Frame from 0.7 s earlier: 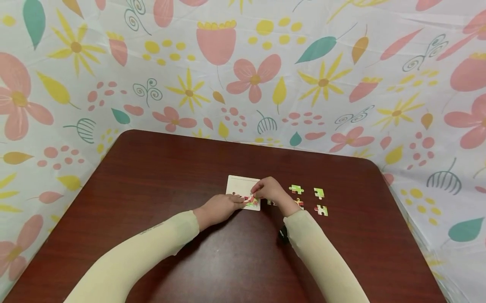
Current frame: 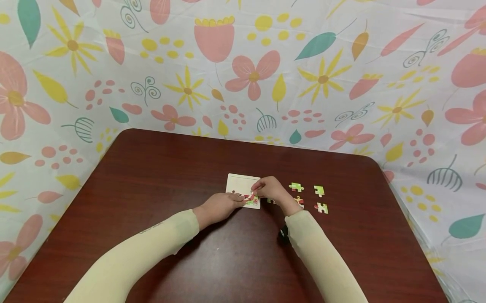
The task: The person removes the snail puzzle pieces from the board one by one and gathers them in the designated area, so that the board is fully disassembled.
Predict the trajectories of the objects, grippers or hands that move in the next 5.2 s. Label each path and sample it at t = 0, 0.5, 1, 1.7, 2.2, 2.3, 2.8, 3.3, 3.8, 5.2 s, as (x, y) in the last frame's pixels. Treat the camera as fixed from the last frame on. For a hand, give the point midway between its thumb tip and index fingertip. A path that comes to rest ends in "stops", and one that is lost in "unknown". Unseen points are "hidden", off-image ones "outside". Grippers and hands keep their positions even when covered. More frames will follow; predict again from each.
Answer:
pink, red and green corner puzzle piece: (253, 199) (252, 199) (253, 199) (262, 199) (282, 205) (286, 208) (304, 217) (319, 225) (325, 229) (326, 227)
right hand: (260, 192) (260, 192) (260, 192) (270, 191) (290, 197) (294, 200) (312, 210) (326, 217) (333, 221) (333, 222)

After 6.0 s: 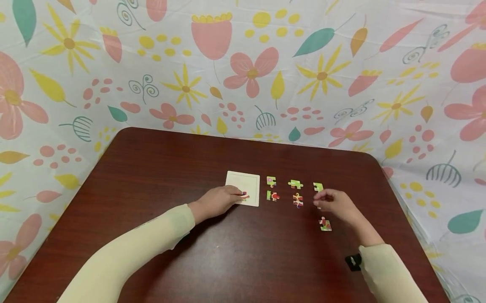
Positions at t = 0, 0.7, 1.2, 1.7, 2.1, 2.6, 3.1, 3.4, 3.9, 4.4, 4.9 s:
purple, red-striped and green edge puzzle piece: (243, 196) (243, 196) (243, 196) (241, 195) (240, 195) (240, 196) (240, 196) (240, 196) (243, 196) (267, 200) (288, 205)
left hand: (249, 201) (238, 201) (238, 202) (238, 202) (238, 202) (238, 202) stops
right hand: (320, 202) (265, 188) (256, 190) (253, 193) (252, 193) (252, 193) (252, 193) (252, 193) (257, 192) (279, 197) (300, 203)

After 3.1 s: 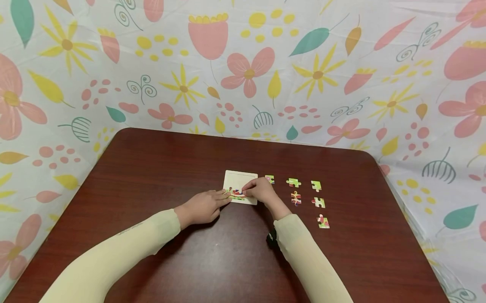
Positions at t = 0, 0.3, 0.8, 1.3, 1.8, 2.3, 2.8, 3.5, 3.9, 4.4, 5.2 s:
purple, red-striped and green edge puzzle piece: (238, 194) (238, 194) (241, 194) (265, 197) (286, 203) (294, 210) (297, 215) stops
right hand: (250, 192) (250, 191) (255, 190) (277, 195) (298, 201) (306, 208) (308, 212) (308, 215) (308, 215) (308, 213) (274, 190)

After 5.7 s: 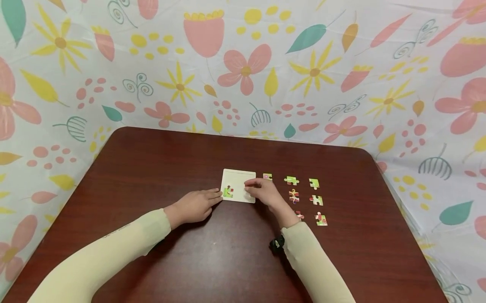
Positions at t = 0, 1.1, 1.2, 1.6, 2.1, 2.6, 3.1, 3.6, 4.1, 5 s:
mostly green corner puzzle piece: (228, 192) (228, 192) (228, 192) (228, 192) (227, 191) (228, 192) (242, 187) (258, 197) (267, 209) (270, 212)
right hand: (253, 186) (239, 189) (239, 189) (239, 187) (238, 187) (239, 187) (253, 182) (268, 192) (278, 204) (280, 209)

